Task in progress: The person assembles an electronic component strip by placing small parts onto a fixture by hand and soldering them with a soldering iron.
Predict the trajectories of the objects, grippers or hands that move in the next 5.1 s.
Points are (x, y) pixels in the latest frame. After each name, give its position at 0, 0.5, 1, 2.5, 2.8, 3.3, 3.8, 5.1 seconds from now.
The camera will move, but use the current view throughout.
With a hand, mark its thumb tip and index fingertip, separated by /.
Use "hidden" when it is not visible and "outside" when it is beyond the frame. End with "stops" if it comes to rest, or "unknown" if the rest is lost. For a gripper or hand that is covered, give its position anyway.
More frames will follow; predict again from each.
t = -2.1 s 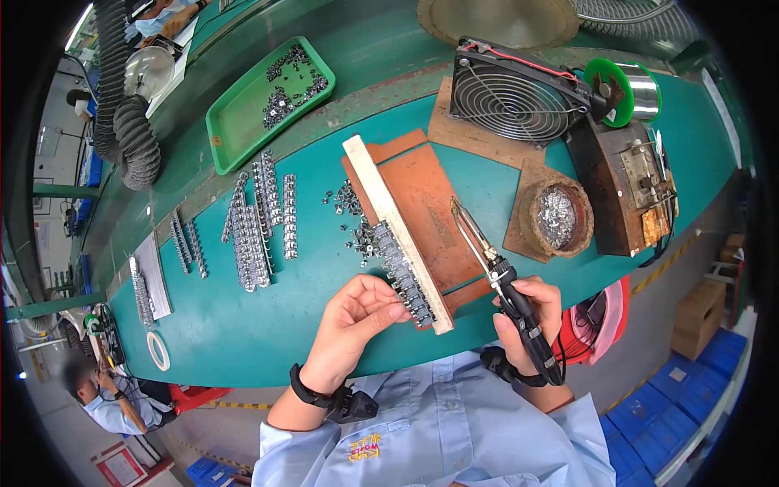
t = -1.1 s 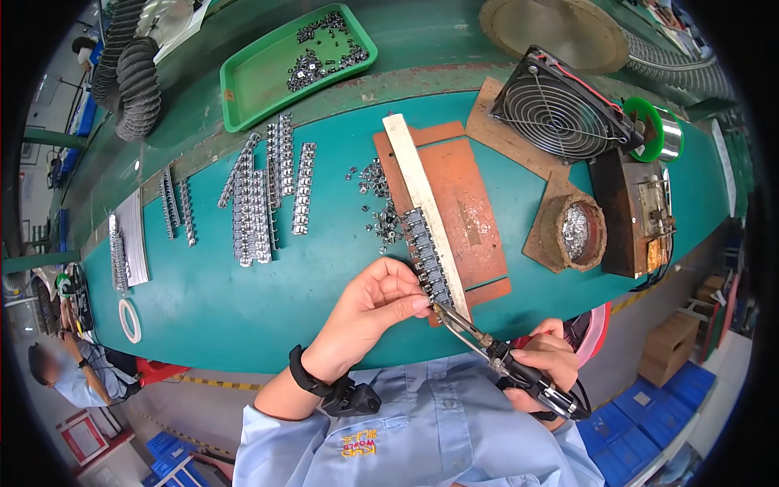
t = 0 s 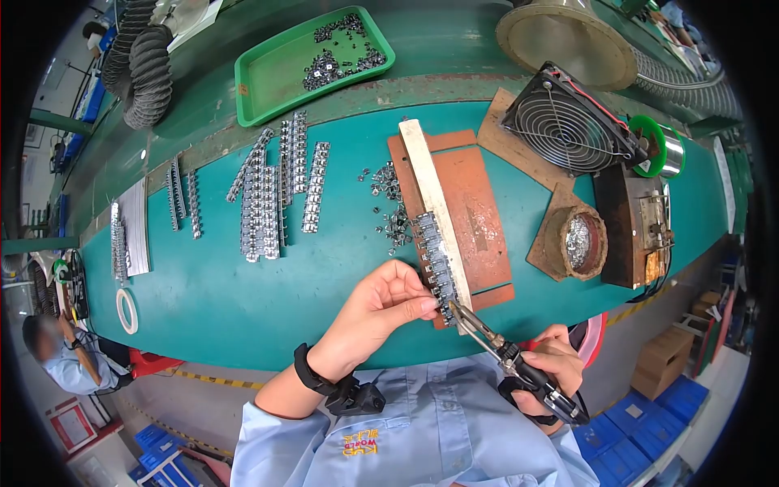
black-handled soldering iron: (516, 362) (510, 360) (541, 349) hidden (548, 297) (548, 297) hidden (512, 371)
small black and silver component: hidden hidden hidden (414, 316) (430, 316) (445, 318) (444, 318) hidden
left hand: (430, 302)/(419, 292) (430, 303)/(420, 291) (430, 303)/(419, 294) (409, 318)/(411, 309) (422, 317)/(426, 311) (437, 312)/(434, 304) (435, 314)/(431, 303) unknown
right hand: (506, 391)/(525, 356) (502, 388)/(518, 353) (522, 385)/(547, 340) unknown

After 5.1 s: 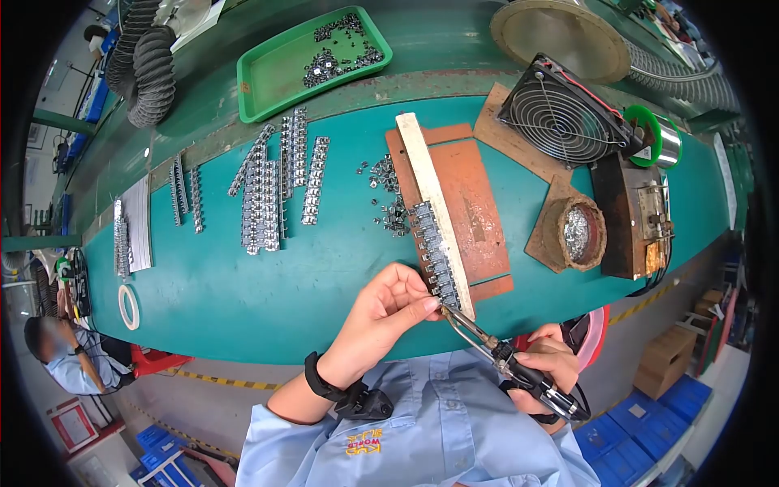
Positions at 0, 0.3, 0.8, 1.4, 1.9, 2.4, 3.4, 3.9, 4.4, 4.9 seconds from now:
black-handled soldering iron: (511, 362) (522, 361) (512, 358) (524, 361) (574, 323) (570, 326) (567, 318) (566, 314) (565, 313) (562, 320)
right hand: (505, 390)/(521, 358) (512, 389)/(530, 354) (506, 389)/(522, 354) (510, 389)/(527, 353) (556, 335)/(583, 319) (550, 338)/(580, 318) unknown

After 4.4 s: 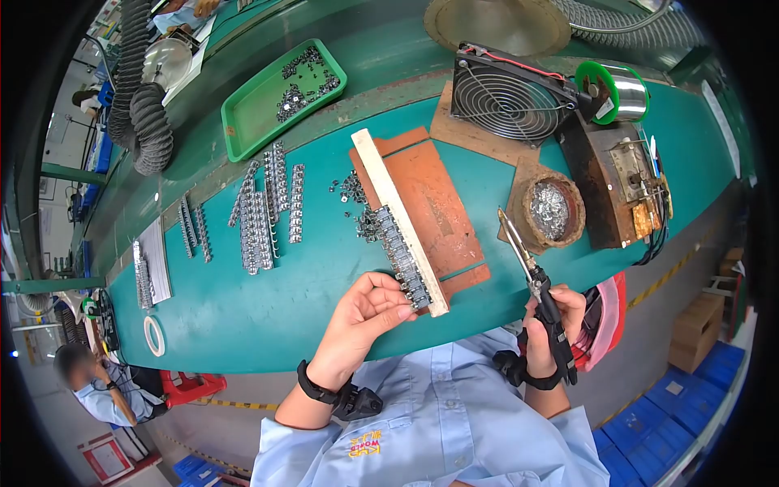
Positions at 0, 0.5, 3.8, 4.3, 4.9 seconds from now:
black-handled soldering iron: (543, 293) (539, 300) (490, 360) (487, 358) (560, 300)
right hand: (529, 324)/(554, 289) (528, 337)/(549, 298) (489, 387)/(498, 355) (485, 388)/(494, 356) (540, 319)/(564, 297)

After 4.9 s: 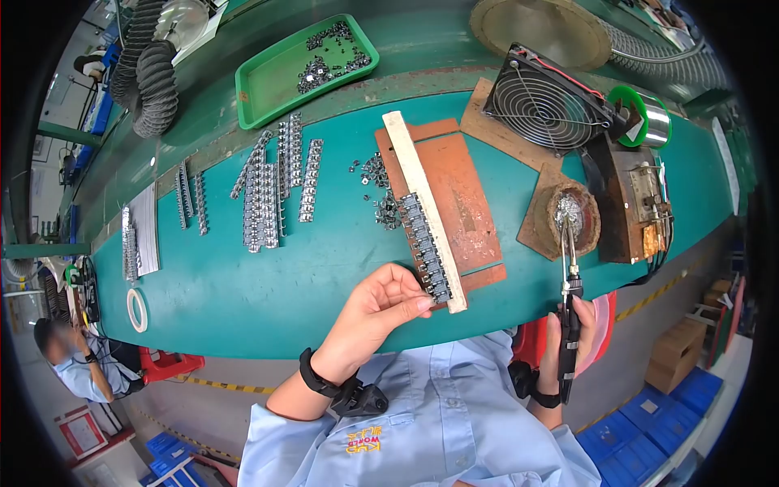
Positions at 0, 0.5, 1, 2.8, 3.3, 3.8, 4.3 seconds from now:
black-handled soldering iron: (571, 307) (530, 308) (513, 348) (500, 358) (502, 360) (574, 318) (511, 280)
left hand: (427, 301)/(417, 292) (418, 299)/(419, 291) (427, 306)/(428, 308) stops
right hand: (550, 323)/(575, 304) (505, 334)/(532, 308) (497, 375)/(525, 333) (494, 388)/(508, 354) (498, 390)/(512, 355) (558, 323)/(585, 306) (491, 301)/(515, 275)

